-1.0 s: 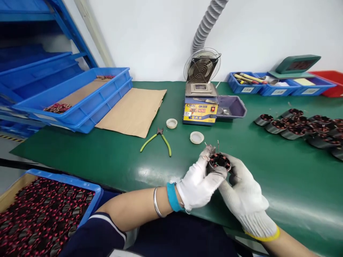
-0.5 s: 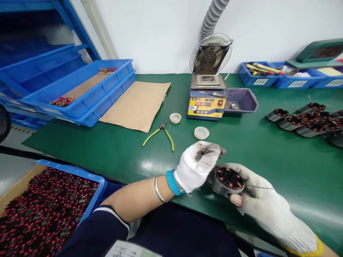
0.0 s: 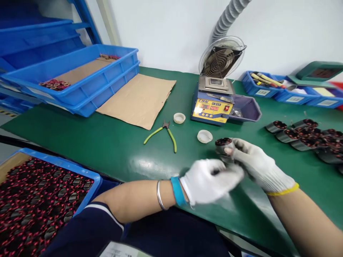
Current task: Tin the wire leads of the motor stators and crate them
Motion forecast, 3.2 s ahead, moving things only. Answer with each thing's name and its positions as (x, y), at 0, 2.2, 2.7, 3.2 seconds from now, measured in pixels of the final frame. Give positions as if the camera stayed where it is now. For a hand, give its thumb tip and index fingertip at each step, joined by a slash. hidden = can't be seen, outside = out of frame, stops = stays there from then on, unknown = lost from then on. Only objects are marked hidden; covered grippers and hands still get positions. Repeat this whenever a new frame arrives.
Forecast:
copper-wound motor stator: (225, 148) hidden outside outside
left hand: (243, 163)/(223, 184) (252, 198)/(241, 169) (239, 188)/(224, 169) (240, 185)/(226, 170)

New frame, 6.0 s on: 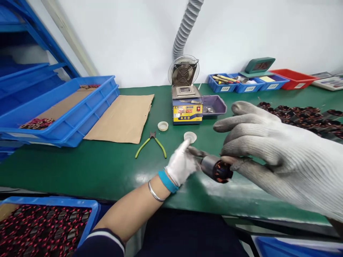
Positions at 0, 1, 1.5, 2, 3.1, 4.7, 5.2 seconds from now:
copper-wound motor stator: (217, 169) (206, 160) (216, 188) (219, 178) (201, 167) (212, 158) (211, 158)
left hand: (190, 137)/(196, 151) (204, 150)/(187, 131) (214, 156)/(213, 162) (216, 154)/(221, 167) (200, 145)/(213, 159) (206, 142)/(199, 148) (220, 165)/(212, 146)
right hand: (225, 155)/(223, 157) (227, 165)/(226, 162) (224, 166)/(218, 170) (220, 164)/(217, 163) (221, 166)/(218, 168) unknown

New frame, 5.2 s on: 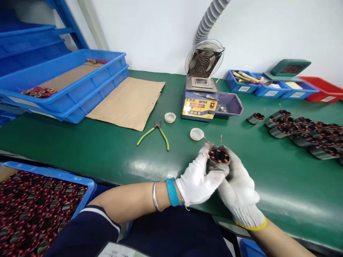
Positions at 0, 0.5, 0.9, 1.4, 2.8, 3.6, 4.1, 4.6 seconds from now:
copper-wound motor stator: (219, 158) (230, 168) (225, 141) (214, 133) (218, 63) (333, 152) outside hidden
left hand: (229, 168)/(222, 146) (223, 156)/(223, 154) (229, 162)/(218, 177) (250, 207)/(221, 203) (236, 160)/(226, 167) (223, 154)/(218, 161) (211, 149)/(215, 155) (224, 158)/(217, 163)
right hand: (212, 164)/(219, 147) (223, 174)/(218, 154) (220, 140)/(223, 134) (209, 132)/(211, 128) (211, 61)/(221, 69) (330, 145)/(331, 129) outside (337, 233)/outside

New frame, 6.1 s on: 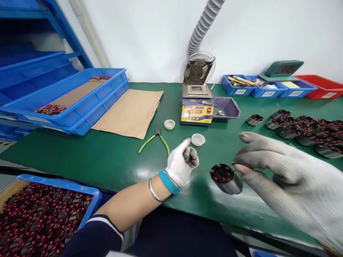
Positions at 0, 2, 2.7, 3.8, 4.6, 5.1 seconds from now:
copper-wound motor stator: (226, 178) (215, 170) (209, 159) (209, 163) (212, 165) (212, 165)
left hand: (197, 139)/(194, 156) (208, 144)/(217, 156) (203, 143)/(217, 155) (205, 146)/(216, 154) (187, 131)/(194, 145) (191, 132)/(205, 147)

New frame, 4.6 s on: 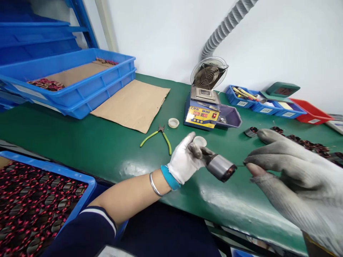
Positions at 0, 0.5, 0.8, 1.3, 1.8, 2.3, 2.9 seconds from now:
copper-wound motor stator: (221, 168) (219, 168) (219, 168) (224, 173) (229, 178) (235, 180) (216, 146)
left hand: (194, 132)/(201, 147) (199, 133)/(212, 150) (227, 152)/(229, 162) (224, 165)/(225, 164) (224, 166)/(223, 162) (224, 153)/(214, 159) (254, 229)/(232, 215)

